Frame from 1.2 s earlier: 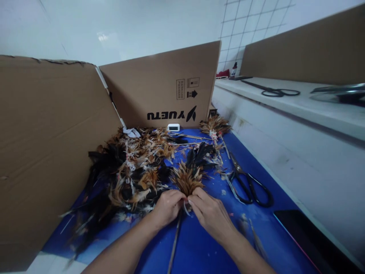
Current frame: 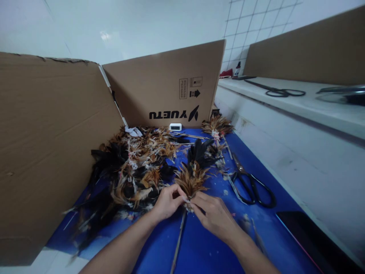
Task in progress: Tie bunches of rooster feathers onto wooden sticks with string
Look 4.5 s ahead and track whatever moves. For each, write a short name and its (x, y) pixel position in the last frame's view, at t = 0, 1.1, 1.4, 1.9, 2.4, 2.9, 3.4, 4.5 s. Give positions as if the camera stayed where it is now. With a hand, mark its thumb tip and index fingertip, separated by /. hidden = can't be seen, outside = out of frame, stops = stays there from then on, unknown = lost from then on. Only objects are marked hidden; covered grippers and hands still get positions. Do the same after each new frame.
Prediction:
left hand: (187, 198)/(184, 199) (188, 205)/(189, 206) (187, 205)/(189, 204) stops
right hand: (193, 203)/(193, 211) (197, 195)/(189, 194) (196, 195)/(187, 194) (194, 193)/(189, 196) (196, 194)/(193, 195) (197, 195)/(195, 196) (197, 194)/(195, 195) (197, 192)/(196, 193)

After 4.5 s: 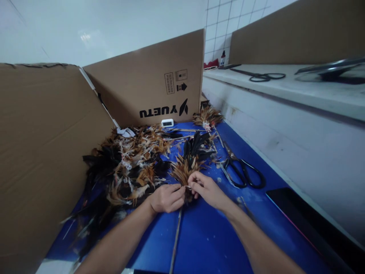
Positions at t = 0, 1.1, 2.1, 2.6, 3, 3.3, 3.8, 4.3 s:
left hand: (182, 200)/(183, 198) (181, 193)/(184, 193) (181, 187)/(177, 187) (184, 188)/(182, 191) (186, 192)/(182, 191) (186, 194)/(185, 192) (183, 191)/(186, 192) (181, 190)/(184, 192)
right hand: (190, 184)/(189, 185) (196, 190)/(194, 195) (203, 194)/(199, 198) (205, 196)/(200, 199) (195, 198)/(195, 200) (190, 197)/(193, 201) (189, 201)/(189, 202) (188, 189)/(184, 194)

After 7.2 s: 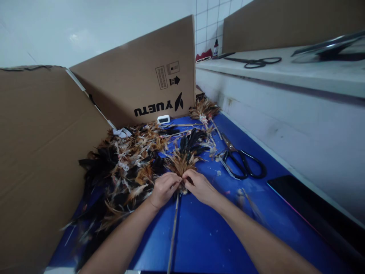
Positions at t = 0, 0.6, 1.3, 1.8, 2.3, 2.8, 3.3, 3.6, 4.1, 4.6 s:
wooden stick with tied feathers: (181, 173) (181, 173) (181, 173) (180, 172) (179, 155) (179, 151) (180, 150) (171, 150) (194, 126) (200, 129)
left hand: (179, 183)/(181, 183) (175, 180)/(175, 181) (178, 179)/(175, 172) (186, 182)/(174, 173) (178, 160)/(170, 156) (177, 148)/(182, 155) (177, 153)/(184, 158) (175, 158)/(178, 162) (182, 172)/(186, 172) (202, 191)/(198, 191)
right hand: (186, 180)/(183, 181) (189, 180)/(187, 182) (187, 178)/(185, 180) (187, 179)/(184, 182) (182, 182)/(182, 187) (178, 186)/(180, 190) (178, 182)/(180, 186) (174, 198)/(176, 199) (188, 175)/(189, 176) (192, 169)/(195, 171)

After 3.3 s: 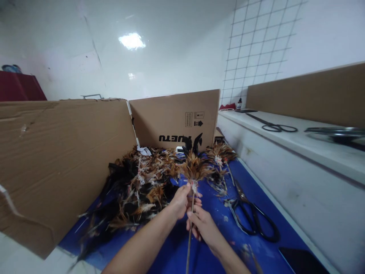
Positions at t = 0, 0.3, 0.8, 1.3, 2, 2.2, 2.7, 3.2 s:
wooden stick with tied feathers: (194, 180) (186, 178) (210, 165) (214, 169) (198, 157) (200, 157) (206, 167) (205, 168)
left hand: (191, 182)/(195, 189) (189, 186)/(190, 190) (192, 200)/(195, 202) (206, 225)/(202, 225) (200, 197)/(197, 200) (201, 196)/(199, 198) (212, 202)/(210, 205) (202, 235)/(211, 235)
right hand: (186, 208)/(187, 214) (181, 220)/(181, 224) (196, 204)/(197, 206) (201, 201)/(203, 205) (200, 201)/(200, 206) (201, 201)/(201, 204) (209, 198)/(209, 196) (209, 201)/(208, 198)

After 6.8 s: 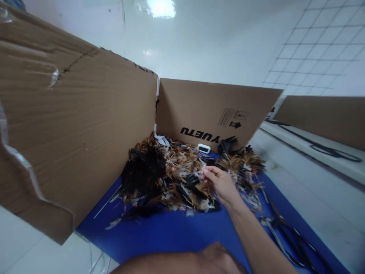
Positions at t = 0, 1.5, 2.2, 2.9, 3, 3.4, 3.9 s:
long translucent plastic string: (203, 170) (238, 204) (227, 232) (219, 233) (220, 232) (217, 234) (220, 228)
left hand: outside (209, 199)/(209, 202) (239, 239)/(238, 231) (241, 237)/(233, 234) (241, 237)/(233, 234) (239, 235)/(231, 232) (234, 228)/(226, 227)
right hand: (203, 170)/(202, 172) (322, 227)/(317, 217) (247, 234)/(244, 231) (248, 232)/(242, 224) (244, 233)/(239, 227) (244, 233)/(244, 236) (247, 238)/(247, 230)

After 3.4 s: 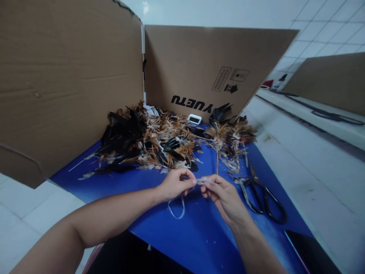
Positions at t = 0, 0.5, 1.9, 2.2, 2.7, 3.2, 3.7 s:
long translucent plastic string: (189, 189) (192, 184) (211, 167) (225, 172) (231, 201) (212, 194) (213, 185)
left hand: (200, 182)/(195, 182) (196, 177)/(190, 177) (187, 167)/(184, 168) (191, 173)/(187, 172) (202, 226)/(207, 227) (195, 227)/(208, 235) (196, 239)/(201, 244)
right hand: (205, 181)/(206, 184) (207, 184)/(209, 179) (277, 183)/(272, 172) (303, 189)/(305, 182) (272, 181)/(270, 176) (229, 175)/(229, 184) (227, 182)/(227, 188)

